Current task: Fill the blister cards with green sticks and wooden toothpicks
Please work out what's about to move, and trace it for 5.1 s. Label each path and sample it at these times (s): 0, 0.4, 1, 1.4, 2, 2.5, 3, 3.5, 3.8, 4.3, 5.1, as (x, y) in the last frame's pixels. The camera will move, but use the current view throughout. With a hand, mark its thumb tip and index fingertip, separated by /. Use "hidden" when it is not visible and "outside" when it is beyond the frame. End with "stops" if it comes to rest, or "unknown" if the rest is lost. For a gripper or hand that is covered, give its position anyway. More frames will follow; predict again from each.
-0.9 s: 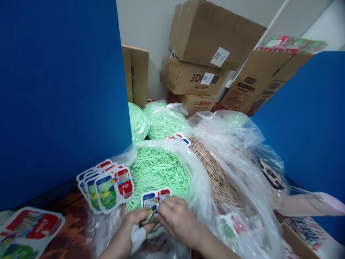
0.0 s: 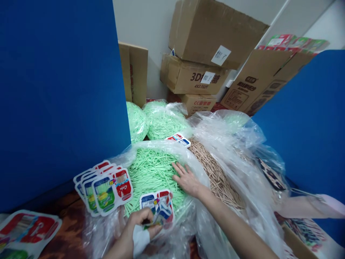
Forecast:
soda-print blister card: (161, 212) (158, 212) (156, 209) (156, 209) (156, 209) (156, 209) (153, 209) (152, 204) (157, 198) (158, 192) (158, 189)
bunch of green sticks: hidden hidden (184, 178) (181, 178) (180, 177) (180, 174) (178, 173) (179, 178) (184, 175) (193, 185) hidden
left hand: (156, 225)/(147, 227) (155, 223)/(145, 226) (154, 220)/(142, 224) (153, 219)/(142, 222) (152, 218)/(142, 223) (152, 218)/(142, 223) (151, 220)/(142, 225) (151, 216)/(139, 221) (156, 210)/(148, 220) (158, 207)/(153, 217) (155, 205)/(155, 210)
right hand: (181, 181)/(176, 180) (186, 177)/(181, 176) (180, 172)/(179, 175) (181, 169)/(179, 175) (180, 170)/(178, 169) (178, 170)/(176, 168) (173, 175)/(175, 178) (174, 174)/(175, 179) (185, 166)/(181, 166) (181, 187)/(172, 193) (179, 175)/(172, 160)

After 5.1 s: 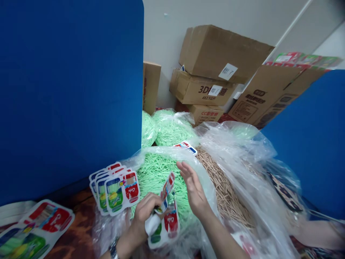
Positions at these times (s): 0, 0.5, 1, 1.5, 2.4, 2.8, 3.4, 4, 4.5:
soda-print blister card: (166, 192) (164, 197) (161, 208) (163, 207) (163, 208) (164, 209) (157, 207) (123, 191) (124, 191)
soda-print blister card: (164, 224) (164, 224) (164, 224) (164, 224) (164, 224) (164, 224) (164, 224) (164, 224) (165, 213)
single green stick: hidden hidden (190, 177) (185, 172) (173, 190) (180, 187) hidden hidden hidden
left hand: (163, 207)/(162, 212) (157, 204)/(155, 203) (156, 213)/(157, 215) (158, 213)/(159, 217) (166, 218)/(164, 221) (163, 217)/(162, 221) (160, 217)/(158, 221) (119, 196)/(104, 183) (129, 201)/(121, 185)
right hand: (187, 179)/(181, 165) (177, 186)/(178, 186) (189, 179)/(186, 179) (186, 176)/(186, 170) (173, 192)/(175, 186) (181, 187)/(183, 183) (164, 204)/(158, 201) (169, 200)/(167, 189) (175, 195)/(174, 197)

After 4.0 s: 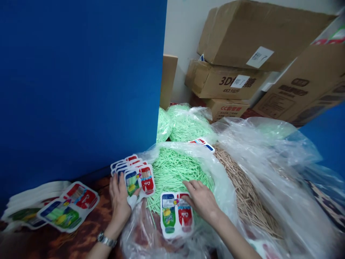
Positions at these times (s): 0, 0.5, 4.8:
soda-print blister card: (177, 214) (180, 206) (187, 205)
left hand: (136, 186)/(123, 172) (145, 191)/(138, 175) (197, 215)/(192, 212)
right hand: (184, 195)/(182, 184) (189, 190)/(188, 193) (253, 187)/(252, 192)

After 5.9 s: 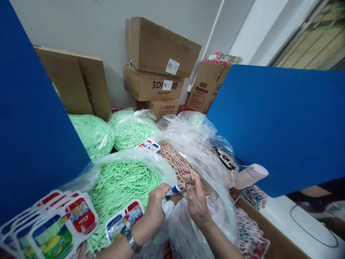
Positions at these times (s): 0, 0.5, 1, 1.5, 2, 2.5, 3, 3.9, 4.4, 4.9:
soda-print blister card: (176, 190) (176, 189) (157, 200) (157, 208) (152, 205) (149, 204) (144, 207) (127, 242) (145, 244) (146, 243)
bunch of wooden toothpicks: (189, 181) (186, 186) (168, 192) (168, 199) (162, 196) (158, 195) hidden hidden hidden hidden
left hand: (178, 194)/(171, 203) (179, 193)/(177, 198) (161, 205)/(156, 211) (159, 212)/(155, 218) (154, 212)/(152, 214) (152, 212)/(150, 211) (143, 212)/(139, 210) (128, 241)/(126, 253) (140, 250)/outside (140, 255)/outside
right hand: (190, 186)/(184, 177) (205, 178)/(198, 169) (187, 184)/(182, 184) (188, 177)/(190, 166) (173, 189)/(177, 178) (166, 194)/(160, 186) (157, 202)/(152, 196) (133, 238)/(136, 243) (158, 184)/(158, 188) (148, 187)/(153, 182)

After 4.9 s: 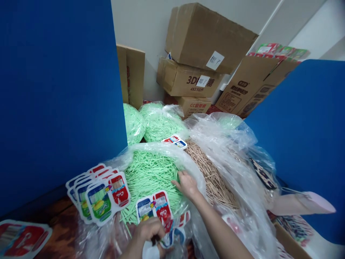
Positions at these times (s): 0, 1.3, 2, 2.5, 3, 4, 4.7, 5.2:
soda-print blister card: (175, 233) (174, 224) (181, 202) (177, 210) (181, 222) (165, 199) (160, 188) (158, 190)
left hand: (171, 242)/(162, 245) (166, 236)/(158, 239) (178, 224)/(174, 220) (173, 227)/(171, 223) (177, 236)/(172, 237) (163, 211)/(154, 219) (159, 203)/(154, 211) (147, 198)/(144, 202)
right hand: (174, 181)/(178, 177) (182, 168)/(183, 175) (175, 187)/(171, 186) (186, 158)/(183, 162) (177, 165)/(177, 170) (189, 162)/(183, 163) (180, 192)/(170, 173) (172, 178)/(170, 179)

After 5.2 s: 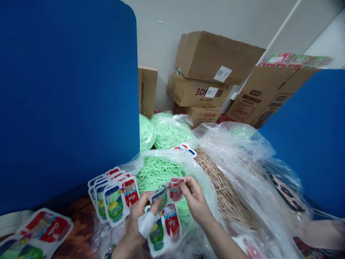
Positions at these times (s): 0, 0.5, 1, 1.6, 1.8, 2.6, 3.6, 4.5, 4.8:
soda-print blister card: (167, 194) (161, 198) (141, 211) (125, 201) (124, 202) (113, 203) (109, 202) hidden hidden
stack of filled blister cards: (111, 193) (111, 193) (111, 193) (111, 193) (111, 192) (106, 194) (104, 194) (106, 214) (65, 238)
left hand: (157, 200)/(155, 204) (158, 206)/(151, 206) (135, 219)/(128, 205) (114, 210)/(107, 198) (118, 211)/(104, 196) (108, 212)/(93, 199) (106, 210)/(84, 200) (111, 227)/(87, 204) (75, 253)/(46, 232)
right hand: (181, 183)/(179, 185) (174, 189)/(172, 190) (155, 195)/(154, 197) (130, 189)/(135, 174) (127, 189)/(132, 179) (117, 190)/(123, 178) (110, 189)/(117, 174) (115, 223)/(123, 181) (77, 250)/(89, 190)

